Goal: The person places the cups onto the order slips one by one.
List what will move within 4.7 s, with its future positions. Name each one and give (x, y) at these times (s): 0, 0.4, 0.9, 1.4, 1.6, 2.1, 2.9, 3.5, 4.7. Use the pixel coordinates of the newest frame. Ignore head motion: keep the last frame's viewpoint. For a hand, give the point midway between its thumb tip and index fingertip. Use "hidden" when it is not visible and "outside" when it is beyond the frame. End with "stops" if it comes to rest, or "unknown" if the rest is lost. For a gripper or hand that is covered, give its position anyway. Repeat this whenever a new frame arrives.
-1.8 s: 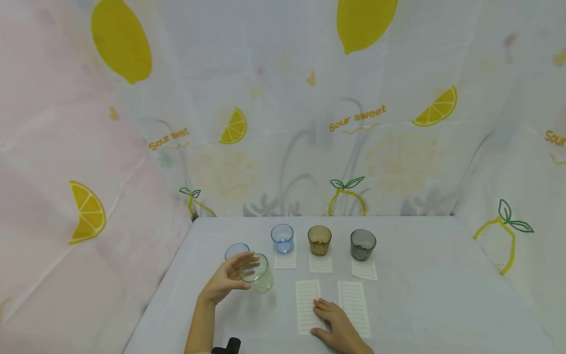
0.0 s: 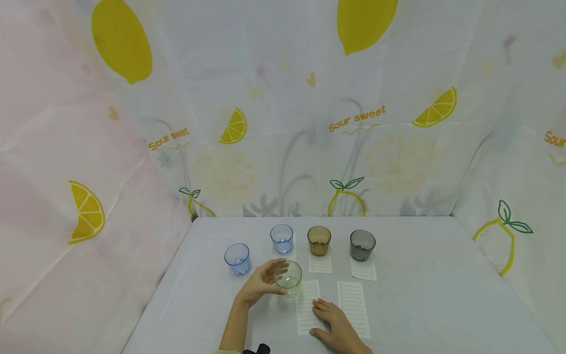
green translucent cup: (288, 278) (296, 281) (301, 283) (305, 285) stops
left hand: (281, 277) (289, 280) (294, 282) (299, 283) (299, 283) (300, 282) (301, 284) (301, 284) (250, 266)

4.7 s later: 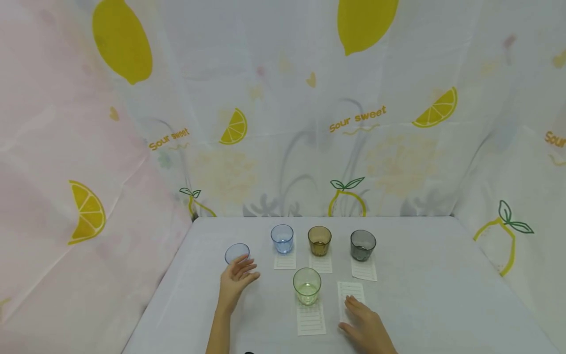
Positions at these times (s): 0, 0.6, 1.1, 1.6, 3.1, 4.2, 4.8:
blue translucent cup: (237, 254) (237, 254) (237, 254) (239, 259) (258, 247) (306, 249) (338, 270)
white paper order slip: (350, 297) (350, 297) (350, 297) (350, 297) (358, 315) (366, 319) (369, 319)
left hand: (250, 266) (219, 251) (231, 252) (230, 257) (248, 246) (298, 248) (331, 267)
right hand: (336, 315) (364, 328) (365, 332) (358, 333) (358, 335) (366, 340) (369, 342)

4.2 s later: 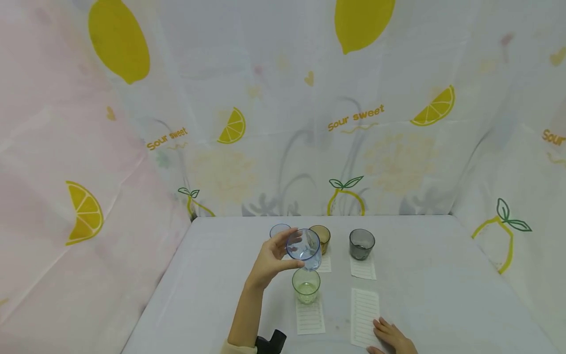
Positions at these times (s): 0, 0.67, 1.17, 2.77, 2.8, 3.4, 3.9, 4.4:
blue translucent cup: (304, 249) (337, 270) (359, 282) (370, 302) (370, 302) (371, 300) (371, 299) hidden
white paper order slip: (365, 318) (368, 318) hidden (364, 332) stops
left hand: (297, 247) (330, 266) (352, 280) (364, 303) stops

